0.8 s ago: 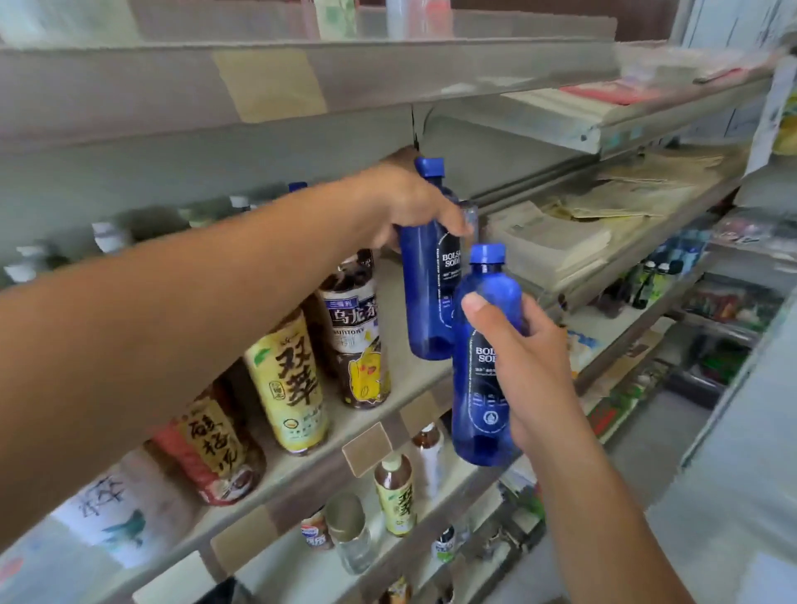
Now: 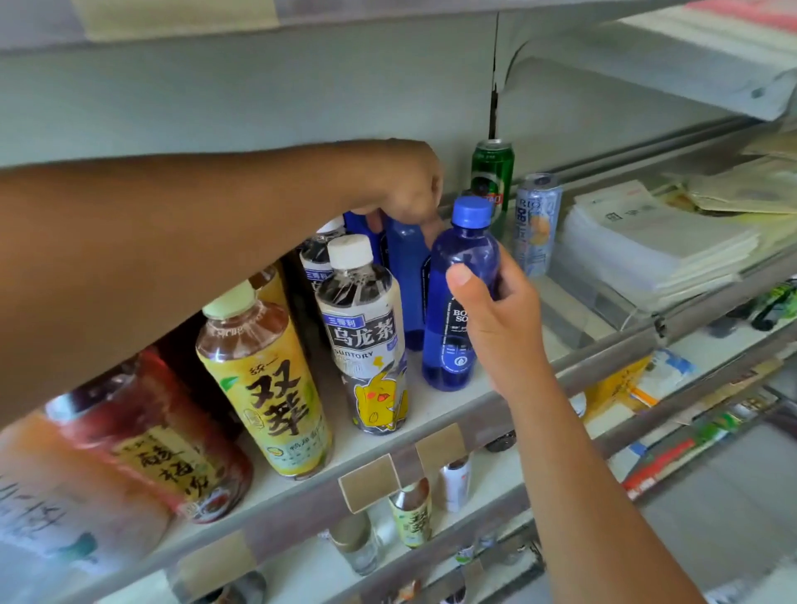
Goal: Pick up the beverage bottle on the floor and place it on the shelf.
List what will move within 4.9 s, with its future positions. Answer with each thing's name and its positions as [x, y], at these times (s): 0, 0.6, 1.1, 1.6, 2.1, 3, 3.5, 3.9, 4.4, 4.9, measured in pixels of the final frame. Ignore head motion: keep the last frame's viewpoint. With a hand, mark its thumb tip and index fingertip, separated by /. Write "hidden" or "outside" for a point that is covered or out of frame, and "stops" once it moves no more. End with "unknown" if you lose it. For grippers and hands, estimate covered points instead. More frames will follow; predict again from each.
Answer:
red plum drink bottle: [162, 448] [162, 448] [162, 448] [162, 448] [162, 448] [162, 448] [150, 441] [159, 430] [175, 417] [175, 417]
left hand: [443, 246]/[432, 215] [438, 220]/[432, 211] [211, 121]/[230, 164] outside outside outside [78, 327]/[94, 295] [82, 327]/[94, 279] unknown
right hand: [445, 271]/[449, 247] [433, 290]/[439, 250] [409, 265]/[461, 200] outside/[52, 376] outside/[32, 539] outside/[131, 548] [228, 538]/[227, 475] [246, 530]/[249, 468] outside outside

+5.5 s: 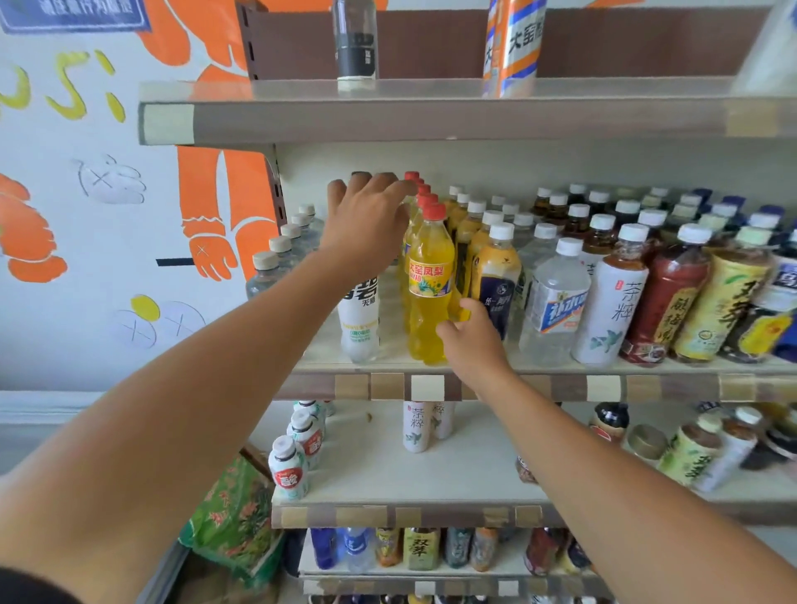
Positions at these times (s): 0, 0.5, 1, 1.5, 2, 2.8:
left hand: [401, 200]/[412, 183] [440, 206]/[450, 209] [443, 206]/[448, 207] [457, 205]/[434, 219] [467, 187]/[456, 189] [518, 223]/[512, 231]
right hand: [443, 322]/[457, 299] [435, 323]/[450, 306] [441, 322]/[451, 305] [441, 324]/[451, 305] [470, 323]/[460, 318] [502, 320]/[511, 304]

